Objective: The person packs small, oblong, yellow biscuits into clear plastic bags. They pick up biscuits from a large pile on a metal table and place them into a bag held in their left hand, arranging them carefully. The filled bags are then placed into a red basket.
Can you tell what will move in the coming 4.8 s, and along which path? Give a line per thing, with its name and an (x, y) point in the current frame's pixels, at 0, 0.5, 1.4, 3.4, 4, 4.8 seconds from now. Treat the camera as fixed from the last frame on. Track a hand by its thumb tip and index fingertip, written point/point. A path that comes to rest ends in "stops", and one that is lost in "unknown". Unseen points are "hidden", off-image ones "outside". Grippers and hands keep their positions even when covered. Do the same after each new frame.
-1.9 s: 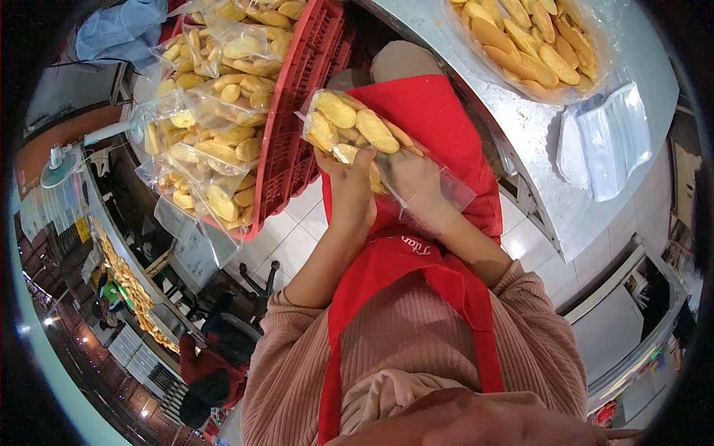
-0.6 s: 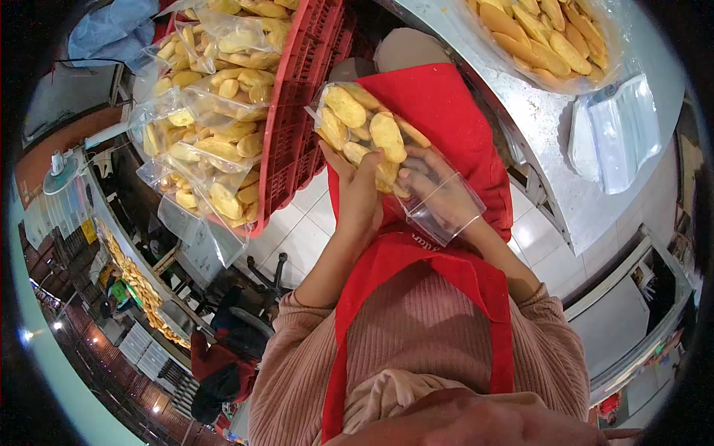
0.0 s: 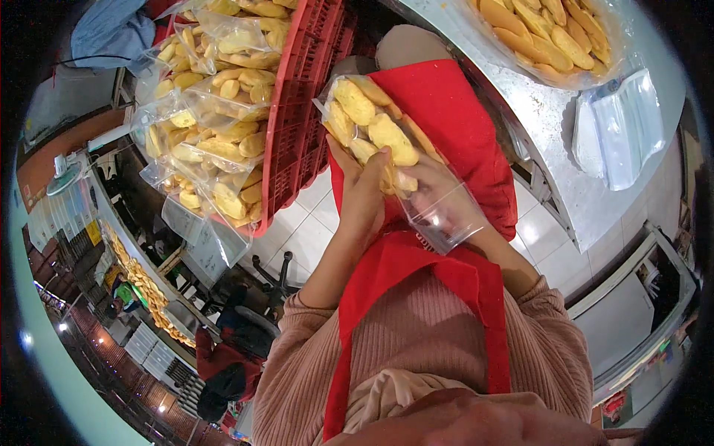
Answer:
clear plastic bag of biscuits: (396, 156) (399, 156) (398, 160) (399, 159) (412, 141) (415, 151)
left hand: (382, 150)/(336, 128) (373, 147)/(339, 131) (379, 159)/(342, 126) (346, 155)/(343, 137) (339, 110)/(348, 107) (354, 135)/(347, 112)
right hand: (404, 176)/(392, 149) (408, 164)/(395, 147) (409, 169)/(402, 155) (402, 189)/(386, 158) (440, 181)/(431, 156) (460, 167)/(447, 141)

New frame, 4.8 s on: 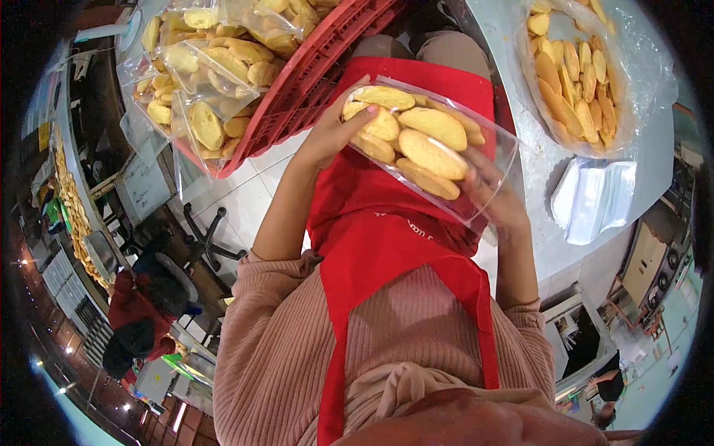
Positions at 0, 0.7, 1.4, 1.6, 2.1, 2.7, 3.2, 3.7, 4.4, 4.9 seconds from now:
clear plastic bag of biscuits: (426, 145) (430, 156) (423, 159) (423, 156) (426, 146) (422, 119) (409, 101) (345, 57) outside (401, 104)
left hand: (378, 106)/(371, 82) (354, 118)/(364, 90) (415, 208)/(423, 123) (419, 201)/(424, 115) (420, 186)/(426, 107) (406, 150)/(423, 70) (406, 131)/(427, 60) (343, 91)/(332, 41) (475, 6)/outside (402, 168)/(374, 89)
right hand: (464, 175)/(454, 148) (469, 188)/(441, 157) (449, 185)/(430, 157) (442, 165)/(426, 151) (448, 187)/(427, 157) (437, 130)/(418, 115) (482, 84)/(472, 73) (468, 202)/(488, 145) (591, 154)/(605, 144) (549, 113)/(563, 107)

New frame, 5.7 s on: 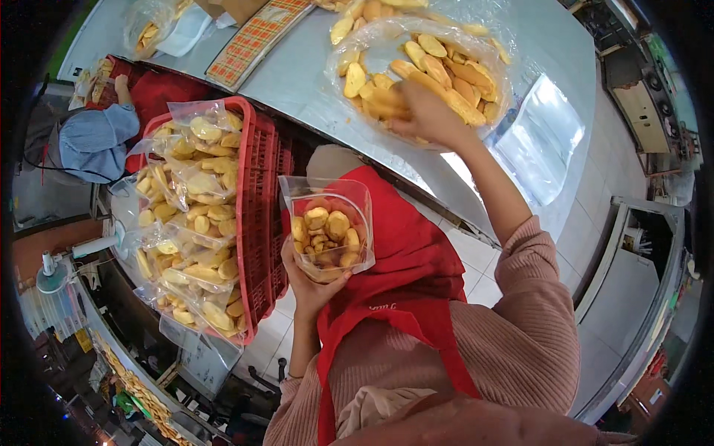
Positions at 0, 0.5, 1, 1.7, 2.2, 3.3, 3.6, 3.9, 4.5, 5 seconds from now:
clear plastic bag of biscuits: (327, 231) (333, 234) (362, 245) (375, 243) (374, 246) (373, 257) (374, 260) (374, 256) stops
oblong yellow biscuit: hidden (416, 119) (388, 257) hidden hidden hidden hidden hidden hidden hidden
oblong yellow biscuit: hidden hidden hidden (450, 113) (450, 144) (387, 261) (383, 274) (386, 271) (381, 260) (384, 252)
left hand: (349, 274)/(296, 237) (351, 277)/(298, 239) (363, 281)/(326, 231) (373, 278)/(334, 237) (375, 277)/(338, 238) (370, 295)/(349, 238) (372, 297)/(353, 244) (372, 294)/(349, 239) stops
right hand: (398, 112)/(402, 87) (408, 139)/(430, 109) (417, 255)/(380, 243) (464, 123)/(461, 104) (469, 152)/(470, 129) (402, 265)/(380, 250) (394, 279)/(383, 268) (405, 272)/(386, 258) (385, 254)/(382, 243) (396, 238)/(391, 234)

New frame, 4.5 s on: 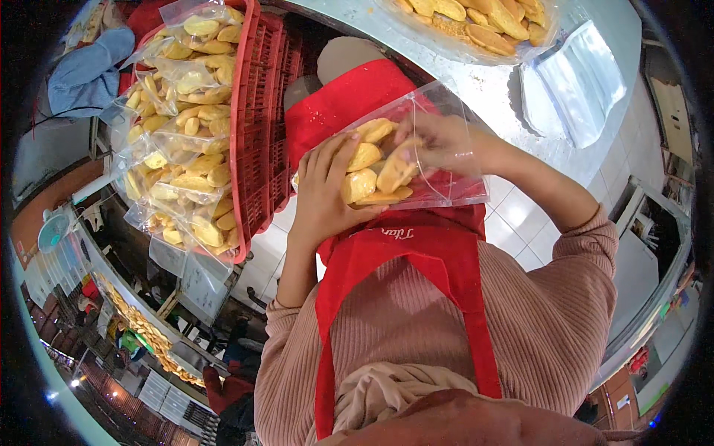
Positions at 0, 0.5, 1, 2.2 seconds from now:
left hand: (383, 206)/(358, 137) (382, 205)/(355, 136) (379, 203)/(349, 132) (376, 209)/(341, 125)
right hand: (405, 157)/(401, 146) (420, 138)/(413, 135) (396, 169)/(385, 140) (395, 168)/(389, 144)

